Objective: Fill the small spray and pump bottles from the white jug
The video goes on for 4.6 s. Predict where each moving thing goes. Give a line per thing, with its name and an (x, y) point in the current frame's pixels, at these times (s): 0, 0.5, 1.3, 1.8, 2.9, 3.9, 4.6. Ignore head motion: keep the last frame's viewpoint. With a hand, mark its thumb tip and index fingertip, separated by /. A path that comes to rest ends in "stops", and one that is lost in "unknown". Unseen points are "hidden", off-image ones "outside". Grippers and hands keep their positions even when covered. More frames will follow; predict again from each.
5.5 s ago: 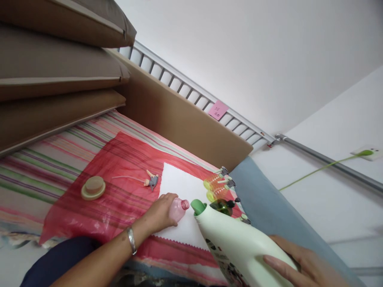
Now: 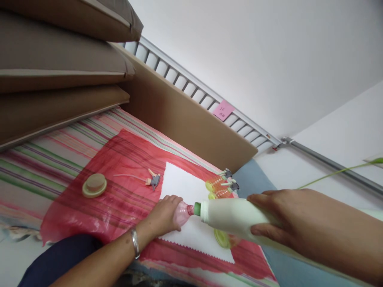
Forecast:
pink translucent bottle: (182, 213) (182, 213) (181, 213) (180, 211) (155, 172) (144, 162) (174, 190)
grey and pink spray head with tube: (154, 180) (154, 180) (154, 180) (154, 180) hidden (155, 179) (221, 222)
white jug with green spout: hidden (261, 222) (263, 217) (265, 214) (200, 169) stops
left hand: (180, 232)/(183, 205) (180, 232)/(183, 204) (179, 234)/(184, 203) (178, 229)/(181, 201) (159, 175)/(151, 159) (148, 164)/(136, 149) (175, 198)/(173, 176)

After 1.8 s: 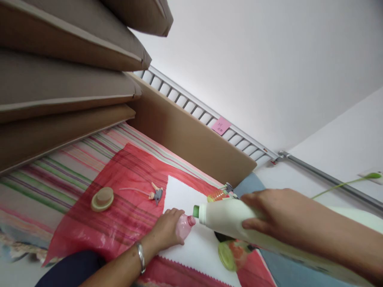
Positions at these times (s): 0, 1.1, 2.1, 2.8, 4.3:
pink translucent bottle: (184, 226) (161, 186) (151, 176) (178, 204) (186, 224)
grey and pink spray head with tube: (157, 195) hidden (159, 192) (226, 238) (199, 211)
white jug with green spout: (263, 226) (202, 183) stops
left hand: (183, 246)/(185, 215) (165, 188)/(156, 172) (154, 178)/(143, 163) (180, 213)/(177, 189) (188, 241)/(187, 210)
right hand: (250, 220)/(252, 216) (199, 190)/(201, 191) (160, 197)/(156, 190) (220, 240)/(220, 239) (202, 212)/(193, 205)

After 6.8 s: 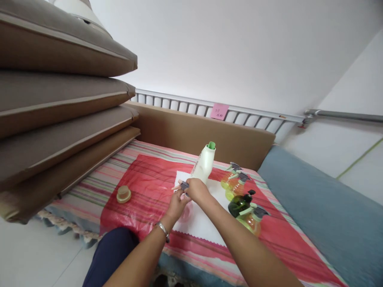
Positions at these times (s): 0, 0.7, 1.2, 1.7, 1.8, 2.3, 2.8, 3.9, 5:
left hand: (191, 197)/(191, 191) (192, 196)/(189, 191) (195, 198)/(193, 193) (194, 198)/(193, 194) (194, 200)/(192, 193) (193, 199)/(191, 192) (196, 200)/(196, 197) (179, 208)/(174, 195) (188, 211)/(182, 195)
right hand: (183, 190)/(186, 188) (184, 189)/(187, 188) (183, 189)/(188, 189) (185, 188)/(189, 189) (184, 188)/(189, 189) (185, 188)/(189, 187) (184, 188)/(188, 188) (186, 191)/(187, 185) (243, 231)/(256, 223)

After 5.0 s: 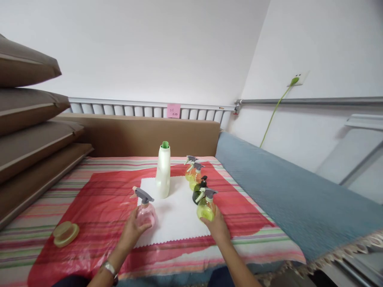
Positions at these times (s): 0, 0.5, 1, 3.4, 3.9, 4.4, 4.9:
pink translucent bottle: (146, 216) (147, 217) (145, 218) (231, 216) (225, 209) stops
grey and pink spray head with tube: (144, 195) (143, 196) (141, 198) (242, 194) (228, 189) stops

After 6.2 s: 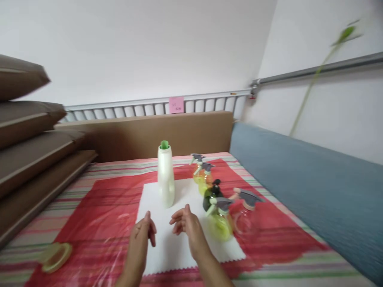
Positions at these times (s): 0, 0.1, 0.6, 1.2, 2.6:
left hand: (150, 213)/(156, 234) (152, 212)/(157, 236) (165, 222)/(146, 199) (157, 236)/(150, 207) (164, 203)/(158, 194)
right hand: (188, 205)/(174, 218) (191, 205)/(175, 220) (187, 224)/(194, 197) (193, 235)/(195, 201) (177, 234)/(189, 254)

